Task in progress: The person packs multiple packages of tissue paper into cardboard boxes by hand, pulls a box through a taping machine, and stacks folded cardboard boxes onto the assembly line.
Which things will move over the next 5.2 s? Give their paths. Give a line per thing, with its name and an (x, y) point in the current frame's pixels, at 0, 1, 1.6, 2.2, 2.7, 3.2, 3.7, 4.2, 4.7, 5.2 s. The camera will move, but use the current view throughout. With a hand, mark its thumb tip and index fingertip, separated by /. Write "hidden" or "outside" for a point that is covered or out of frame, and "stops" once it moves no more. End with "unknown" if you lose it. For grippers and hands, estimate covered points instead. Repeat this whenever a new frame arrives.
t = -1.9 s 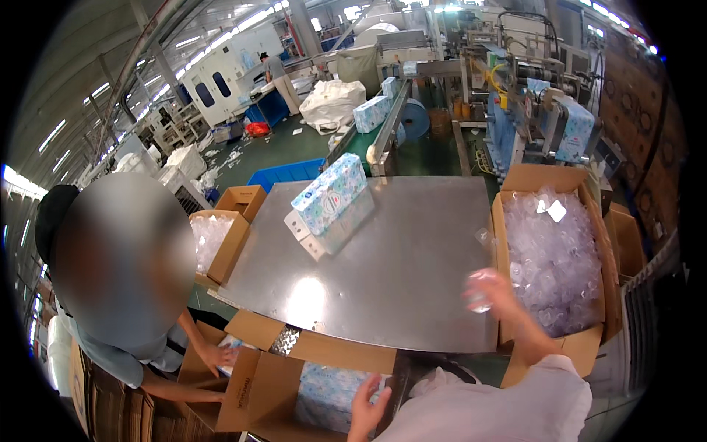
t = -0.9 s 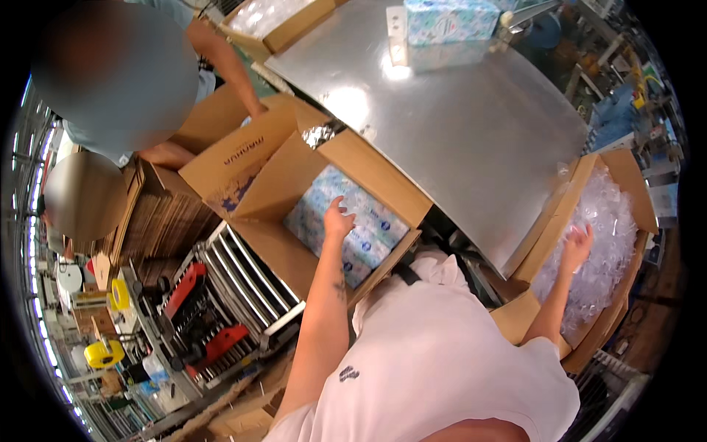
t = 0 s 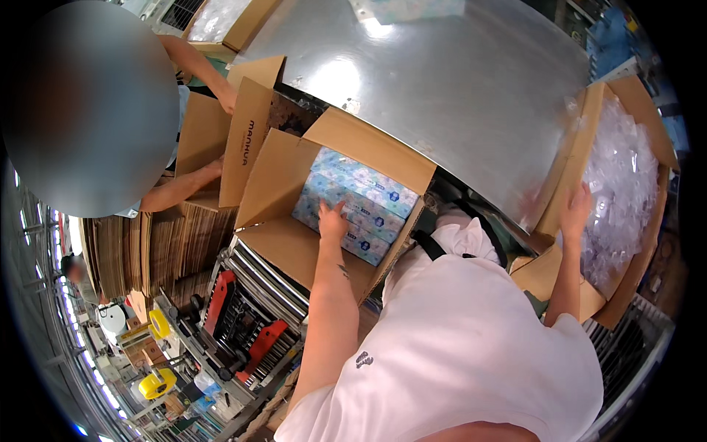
left hand: (347, 217)/(339, 204) (245, 150)/(257, 137) (186, 184)/(184, 162) (189, 196)/(188, 174) (190, 236)/(184, 216) (182, 324)/(173, 310) (200, 353)/(193, 341) (215, 348)/(207, 334) (214, 328)/(206, 314) (217, 316)/(213, 298)
right hand: (570, 190)/(579, 179) (417, 218)/(407, 209) (365, 294)/(331, 280) (371, 308)/(346, 294) (373, 312)/(347, 303) (323, 361)/(279, 346) (297, 380)/(265, 366) (288, 377)/(267, 363) (287, 357)/(266, 348) (292, 342)/(276, 333)

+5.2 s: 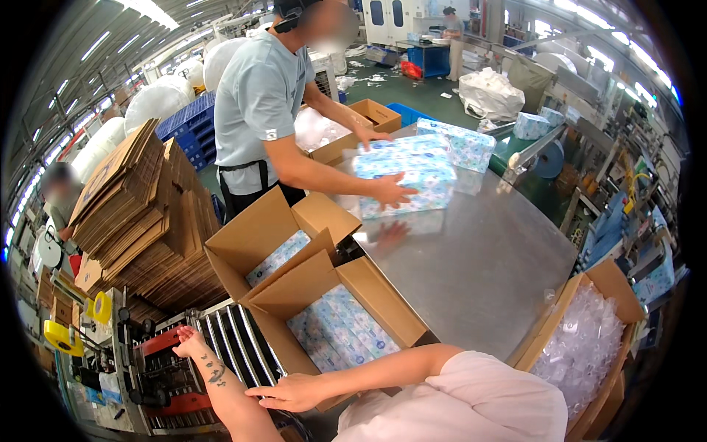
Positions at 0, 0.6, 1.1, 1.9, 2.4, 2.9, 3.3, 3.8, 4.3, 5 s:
left hand: (171, 350)/(177, 334) (178, 355)/(185, 340) (183, 371)/(186, 356) (176, 373)/(176, 357) (181, 374)/(179, 356) (196, 386)/(195, 371) (192, 392)/(189, 374) (159, 358)/(154, 347) (163, 297)/(168, 283) (189, 280)/(198, 266)
right hand: (264, 404)/(247, 392) (275, 404)/(261, 400) (281, 413)/(262, 407) (295, 428)/(270, 414) (284, 425)/(259, 412) (322, 396)/(315, 392) (353, 366)/(346, 364) (392, 357)/(384, 355) (400, 352)/(393, 347) (411, 353)/(405, 347)

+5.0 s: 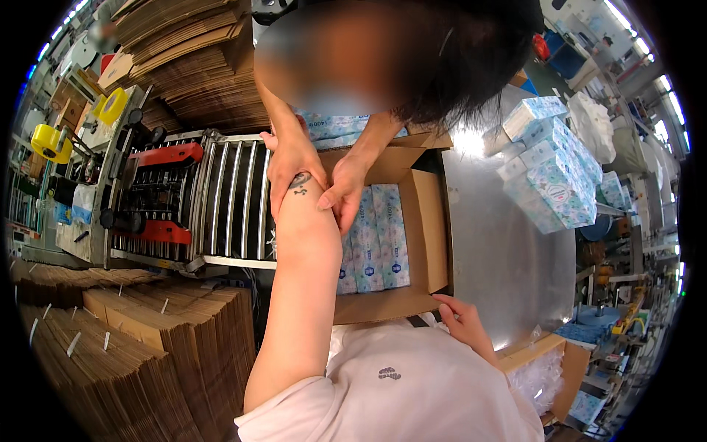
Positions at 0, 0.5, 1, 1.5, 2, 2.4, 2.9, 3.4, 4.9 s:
bunch of three blue tissue packs: (559, 168) (559, 168) (559, 168) (559, 168) (564, 184) (548, 181) (536, 201) (529, 257) (385, 221)
left hand: (239, 97)/(259, 87) (245, 116)/(268, 108) (242, 81)/(255, 79) (281, 331)/(270, 318) (304, 303)/(295, 294) (293, 314)/(283, 307) (423, 227)/(431, 205) (522, 257)/(528, 223) (370, 214)/(359, 178)
right hand: (442, 308)/(437, 297) (440, 316)/(436, 304) (434, 308)/(428, 296) (485, 271)/(479, 266) (566, 161)/(566, 159) (565, 143)/(568, 146) (541, 154)/(543, 162) (577, 267)/(570, 259) (441, 207)/(449, 180)

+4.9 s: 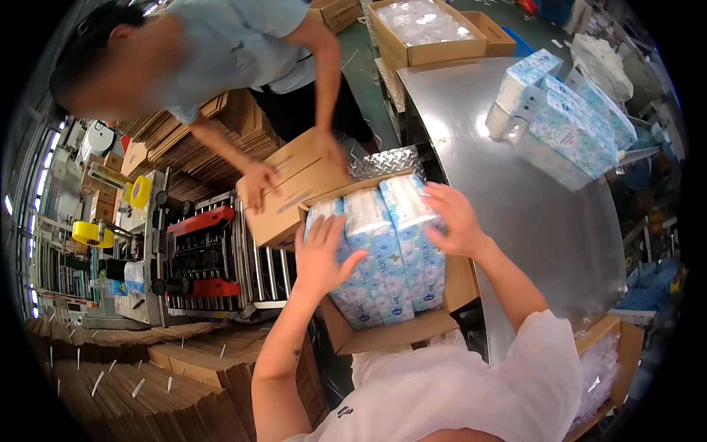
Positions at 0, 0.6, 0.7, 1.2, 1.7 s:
bunch of three blue tissue packs: (378, 252) (380, 265) (383, 267) (375, 258) (375, 258)
left hand: (359, 250)/(340, 220) (370, 227)/(350, 210) (372, 224)/(354, 206) (370, 322)/(364, 299) (158, 178)/(159, 171)
right hand: (426, 228)/(427, 198) (388, 243)/(391, 217) (387, 239)/(389, 212) (373, 218)/(380, 190) (393, 257)/(394, 235)

